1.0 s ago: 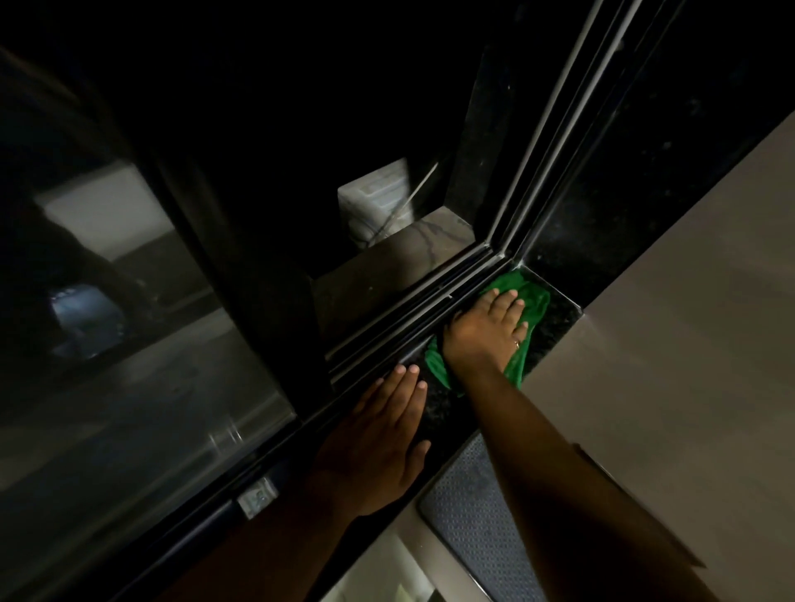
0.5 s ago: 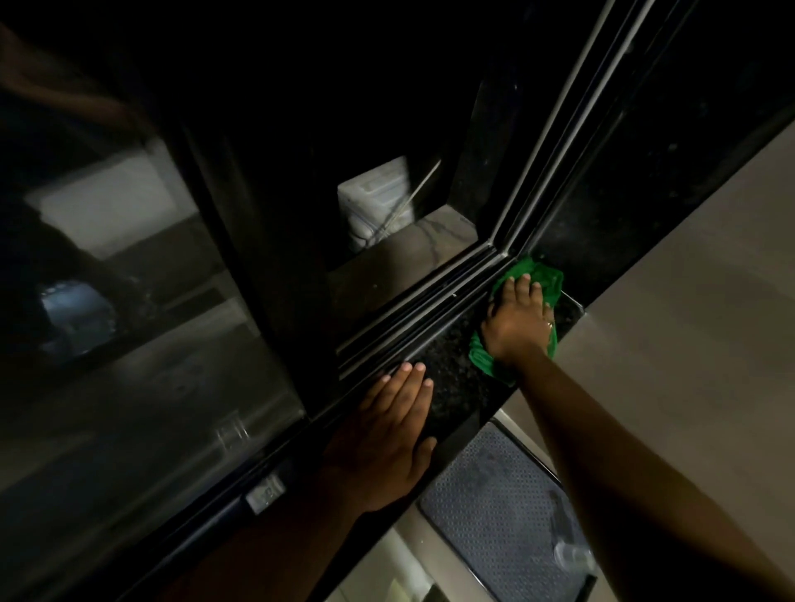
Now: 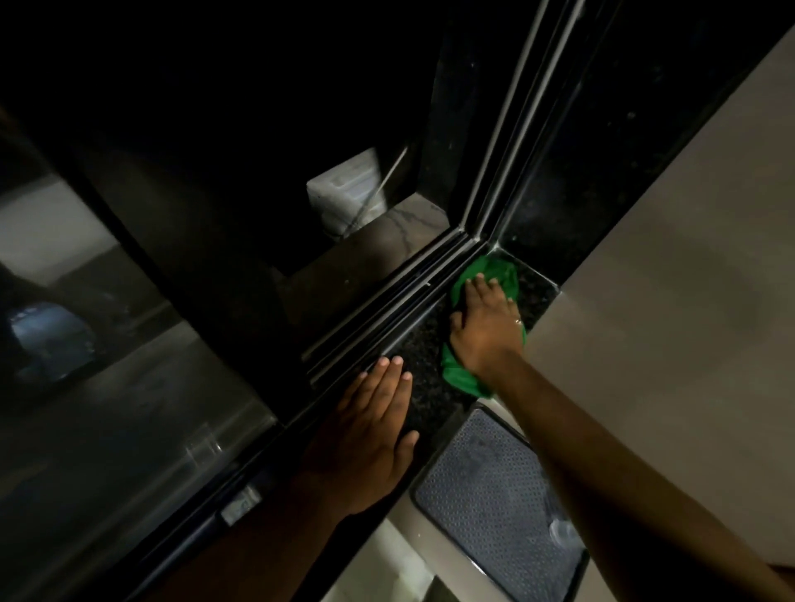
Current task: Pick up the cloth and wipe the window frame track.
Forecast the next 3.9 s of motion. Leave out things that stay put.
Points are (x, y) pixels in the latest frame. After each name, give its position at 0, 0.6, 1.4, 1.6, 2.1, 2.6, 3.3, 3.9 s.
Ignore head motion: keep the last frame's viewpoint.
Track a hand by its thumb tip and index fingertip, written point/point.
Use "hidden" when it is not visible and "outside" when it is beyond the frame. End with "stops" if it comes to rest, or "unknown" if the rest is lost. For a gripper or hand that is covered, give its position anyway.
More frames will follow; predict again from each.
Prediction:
green cloth: (482, 323) (509, 306) (503, 295) (476, 323) (453, 346) (469, 353) (393, 433) (421, 388)
left hand: (409, 426)/(400, 374) (409, 426)/(402, 377) (413, 427)/(406, 376) (409, 426)/(403, 375) (407, 430)/(396, 385) (498, 330)/(507, 291) (430, 418)/(441, 367) (455, 382)/(464, 339)
right hand: (452, 310)/(469, 280) (480, 290)/(512, 284) (479, 265)/(515, 242) (444, 306)/(469, 276) (444, 311)/(450, 294) (513, 314)/(521, 281) (488, 304)/(518, 282) (494, 305)/(517, 283)

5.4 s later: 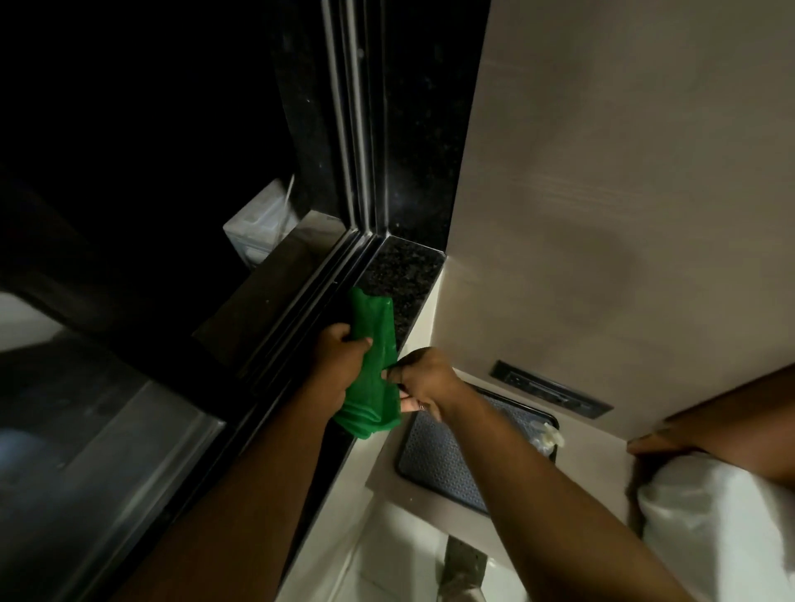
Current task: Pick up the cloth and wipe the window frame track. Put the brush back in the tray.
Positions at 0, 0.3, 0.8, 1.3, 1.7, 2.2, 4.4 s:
green cloth: (371, 365) (439, 364) (445, 430) (439, 436) stops
black paintbrush with metal band: (215, 516) (215, 516) (215, 516) (215, 516) (215, 516) (218, 526) (479, 454)
left hand: (369, 343)/(362, 337) (431, 349)/(441, 342) (434, 417)/(440, 404) (430, 428)/(422, 422) (428, 426)/(423, 413) (175, 532)/(171, 510) (470, 448)/(467, 449)
right hand: (380, 371)/(388, 378) (456, 360)/(441, 365) (461, 425)/(462, 424) (455, 435)/(463, 445) (446, 429)/(451, 444) (238, 547)/(251, 583) (494, 462)/(491, 464)

